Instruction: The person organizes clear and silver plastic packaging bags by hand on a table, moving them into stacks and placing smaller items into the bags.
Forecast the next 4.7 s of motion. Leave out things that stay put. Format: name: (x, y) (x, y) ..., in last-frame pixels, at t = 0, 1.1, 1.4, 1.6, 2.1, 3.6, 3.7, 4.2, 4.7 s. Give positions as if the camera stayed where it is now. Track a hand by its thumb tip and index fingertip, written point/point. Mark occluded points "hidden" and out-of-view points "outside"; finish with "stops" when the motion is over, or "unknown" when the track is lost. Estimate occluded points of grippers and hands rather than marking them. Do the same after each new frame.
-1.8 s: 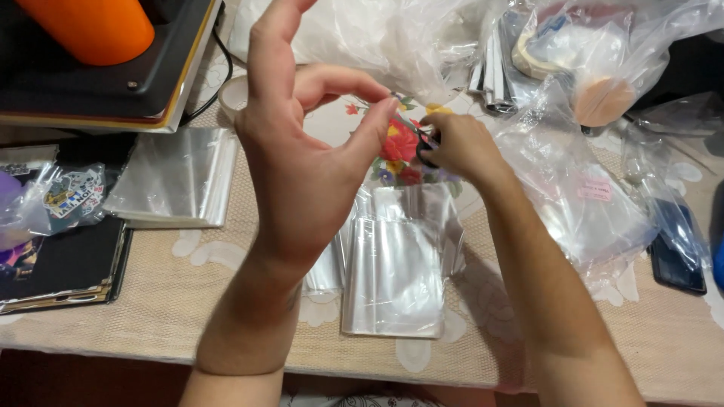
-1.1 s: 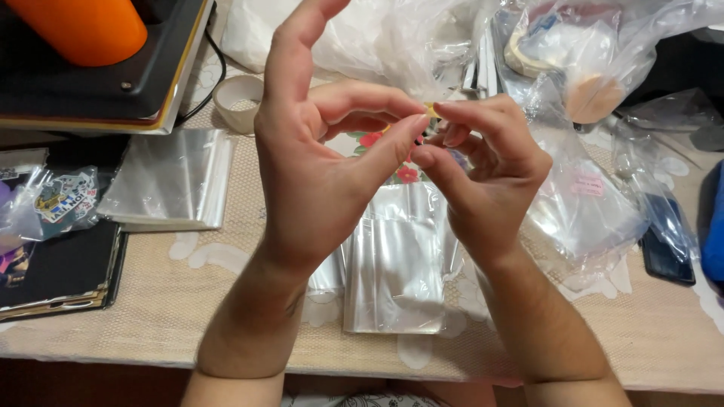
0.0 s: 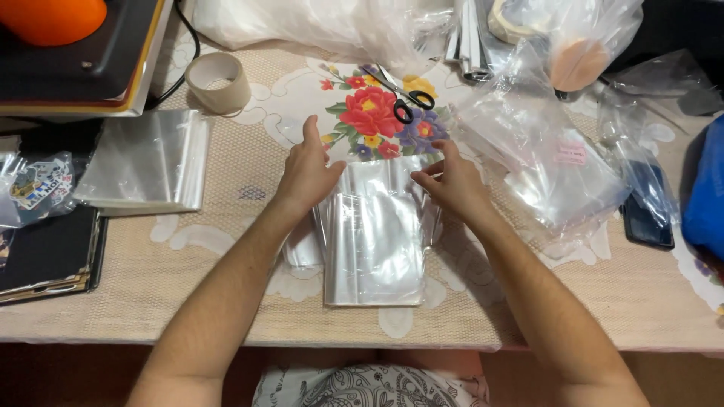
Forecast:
small packet of clear plastic sleeves: (374, 243) (375, 184) (377, 196) (382, 184) (401, 199) (394, 268) (391, 266) (380, 269) (373, 265)
left hand: (339, 164)/(311, 118) (303, 116)/(219, 3) (310, 107)/outside (316, 108)/outside (309, 110)/outside (378, 224)/(344, 166) (368, 215)/(342, 166) (337, 223)/(326, 166) (321, 230)/(312, 175)
right hand: (411, 178)/(433, 148) (491, 126)/(570, 91) (500, 121)/(596, 89) (534, 107)/(647, 85) (557, 104)/(663, 62) (440, 208)/(469, 169) (442, 201)/(466, 170) (419, 200)/(436, 159) (404, 226)/(400, 181)

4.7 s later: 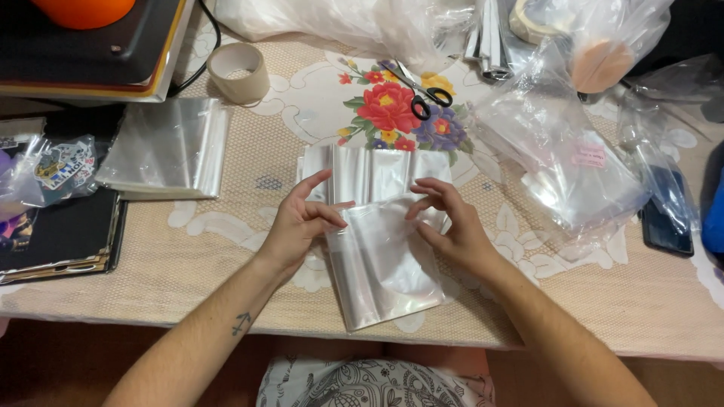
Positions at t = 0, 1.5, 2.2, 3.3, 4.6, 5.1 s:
small packet of clear plastic sleeves: (386, 263) (391, 275) (415, 274) (422, 278) (427, 277) (432, 279)
left hand: (335, 226)/(329, 170) (380, 310)/(392, 295) (404, 294)/(418, 216) (410, 315)/(422, 220) (414, 325)/(432, 226) (408, 326)/(427, 228)
right hand: (418, 226)/(418, 180) (385, 274)/(400, 226) (404, 279)/(444, 206) (421, 280)/(429, 284) (446, 292)/(445, 275) (440, 284)/(456, 231)

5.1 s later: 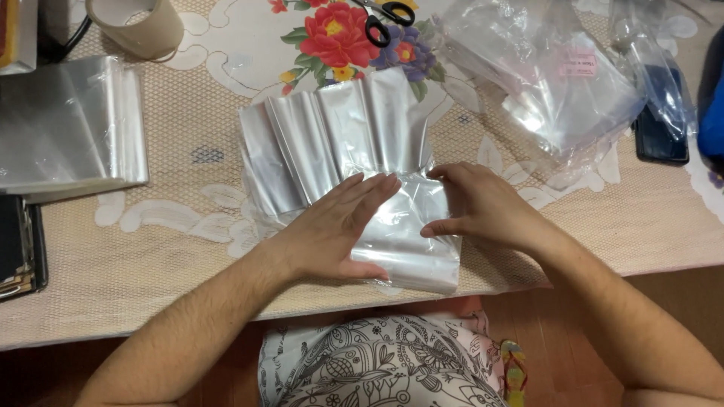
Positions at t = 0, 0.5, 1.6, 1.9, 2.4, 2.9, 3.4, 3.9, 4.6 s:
small packet of clear plastic sleeves: (409, 234) (417, 248) (69, 128) (68, 124) (53, 125) stops
wide packet of silvery plastic bags: (334, 136) (334, 136) (334, 136) (334, 136) (334, 136) (347, 139) (346, 159) (341, 167) (335, 169)
left hand: (389, 287)/(396, 178) (391, 297)/(410, 191) (46, 259)/outside (23, 272)/outside (116, 251)/(34, 221) (355, 215)/(346, 131) (371, 104)/(356, 43) (366, 99)/(343, 48) (364, 104)/(351, 59)
right hand: (420, 235)/(433, 174) (407, 216)/(412, 221) (76, 100)/(115, 95) (77, 95)/(125, 92) (365, 77)/(372, 39) (417, 192)/(409, 104) (384, 226)/(369, 136) (375, 216)/(366, 142) (360, 220)/(351, 152)

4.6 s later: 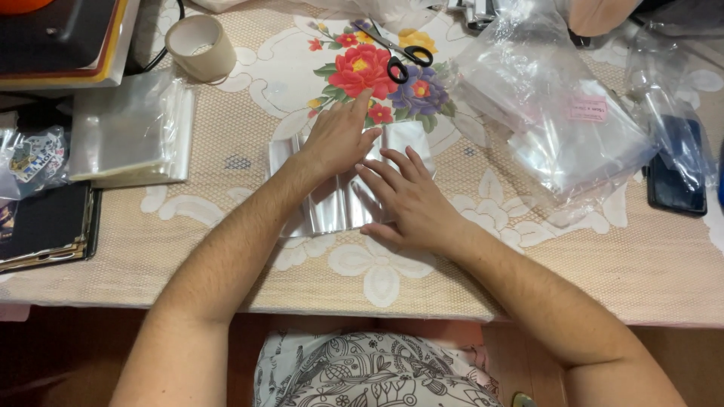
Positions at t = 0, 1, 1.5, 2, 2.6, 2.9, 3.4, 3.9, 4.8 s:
wide packet of silvery plastic bags: (345, 184) (350, 183) (347, 186) (349, 192) (367, 185) stops
left hand: (377, 130)/(370, 91) (346, 168)/(352, 90) (336, 173)/(351, 89) (354, 155)/(367, 89) (305, 153)/(304, 94) (279, 98)/(284, 56) (269, 107)/(260, 58) (275, 100)/(255, 68) (252, 92)/(235, 72)
right hand: (359, 231)/(358, 169) (379, 167)/(376, 111) (386, 160)/(389, 133) (385, 148)/(382, 135) (411, 159)/(412, 142) (356, 105)/(368, 77) (264, 54)/(268, 60) (253, 52)/(258, 57) (216, 31)/(228, 40)

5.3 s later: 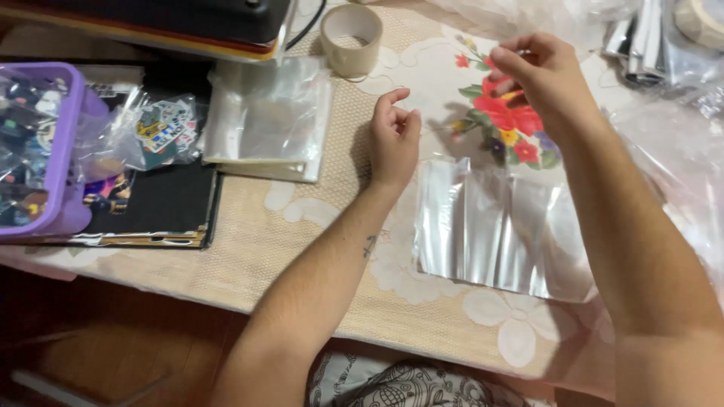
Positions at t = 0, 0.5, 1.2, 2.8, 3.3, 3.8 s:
black-handled scissors: (541, 84) (537, 79) (478, 130) (534, 133) stops
clear plastic bag with pink label: (679, 181) (679, 181) (679, 181) (687, 169) (676, 156) (663, 140)
left hand: (415, 113)/(409, 95) (413, 122)/(422, 116) (435, 104)/(436, 110) outside unknown
right hand: (494, 52)/(499, 54) (516, 112)/(553, 68) (452, 164)/(482, 148) outside outside/(712, 197) outside

